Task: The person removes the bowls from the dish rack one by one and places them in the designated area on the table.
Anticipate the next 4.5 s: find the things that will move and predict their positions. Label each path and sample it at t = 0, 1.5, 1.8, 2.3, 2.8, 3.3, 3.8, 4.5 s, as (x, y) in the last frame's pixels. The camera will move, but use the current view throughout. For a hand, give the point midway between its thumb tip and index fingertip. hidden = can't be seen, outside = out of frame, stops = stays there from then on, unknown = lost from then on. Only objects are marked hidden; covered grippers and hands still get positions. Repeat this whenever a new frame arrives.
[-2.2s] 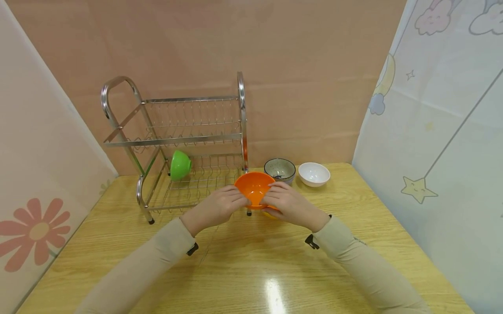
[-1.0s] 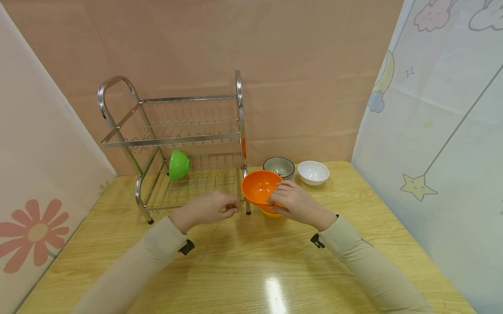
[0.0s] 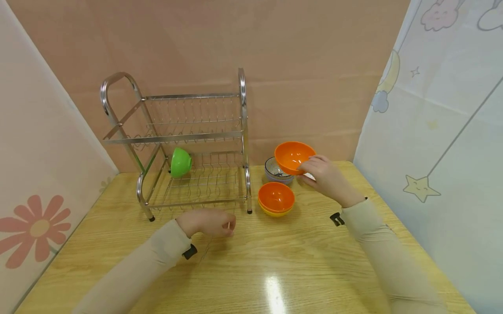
orange plastic bowl: (295, 158) (315, 163) (315, 166) stops
right hand: (302, 177) (316, 171) (317, 173) (317, 175) stops

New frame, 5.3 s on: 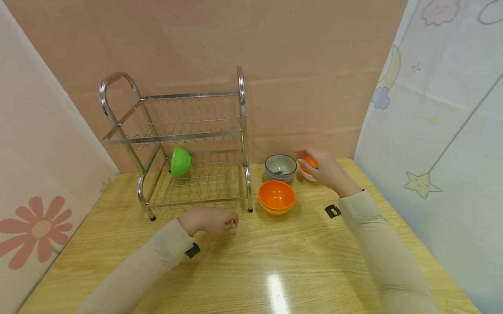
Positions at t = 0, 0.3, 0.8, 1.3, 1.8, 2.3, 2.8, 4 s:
left hand: (238, 231) (239, 231) (238, 234) (238, 235) (235, 220) (201, 157) (178, 153) (174, 162)
right hand: (300, 158) (284, 179) (263, 217) (259, 229) (258, 225) (256, 228) (258, 228) (261, 228)

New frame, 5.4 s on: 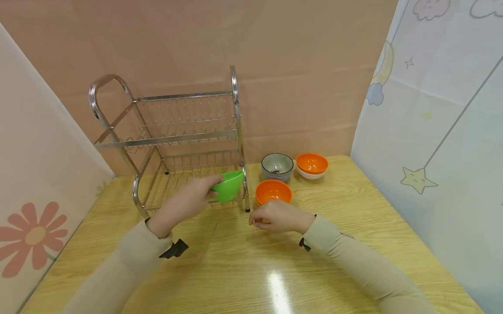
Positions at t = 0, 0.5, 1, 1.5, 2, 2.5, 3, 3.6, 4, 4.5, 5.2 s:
green plastic bowl: (227, 186) (239, 180) (246, 186) (247, 188) (245, 189) (245, 190) (247, 191) (247, 191) (249, 191) (253, 192) (256, 189)
left hand: (223, 191) (235, 197) (240, 205) (243, 206) (240, 206) (242, 208) (243, 207) (244, 208) (245, 209) (247, 208) (231, 220)
right hand: (256, 228) (256, 227) (256, 227) (257, 230) (245, 242) (252, 207) (257, 209) (259, 208) (262, 206) (266, 207) (267, 206)

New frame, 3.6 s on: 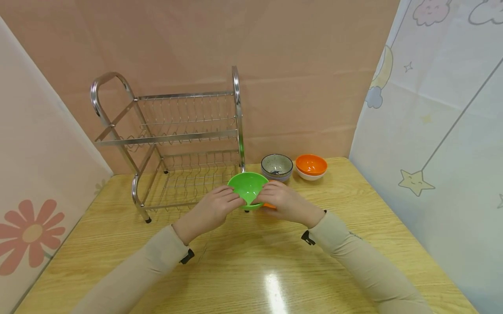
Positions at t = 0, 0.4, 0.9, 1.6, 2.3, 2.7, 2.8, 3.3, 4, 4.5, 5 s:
green plastic bowl: (248, 190) (250, 191) (254, 192) (256, 189) (267, 181) (293, 166) (300, 166) (311, 181) (310, 191) stops
left hand: (244, 207) (245, 209) (247, 208) (231, 219) (232, 238) stops
right hand: (259, 208) (262, 206) (266, 207) (267, 206) (280, 198) (303, 182) (309, 181) (322, 190) (319, 197) (319, 198) (321, 206)

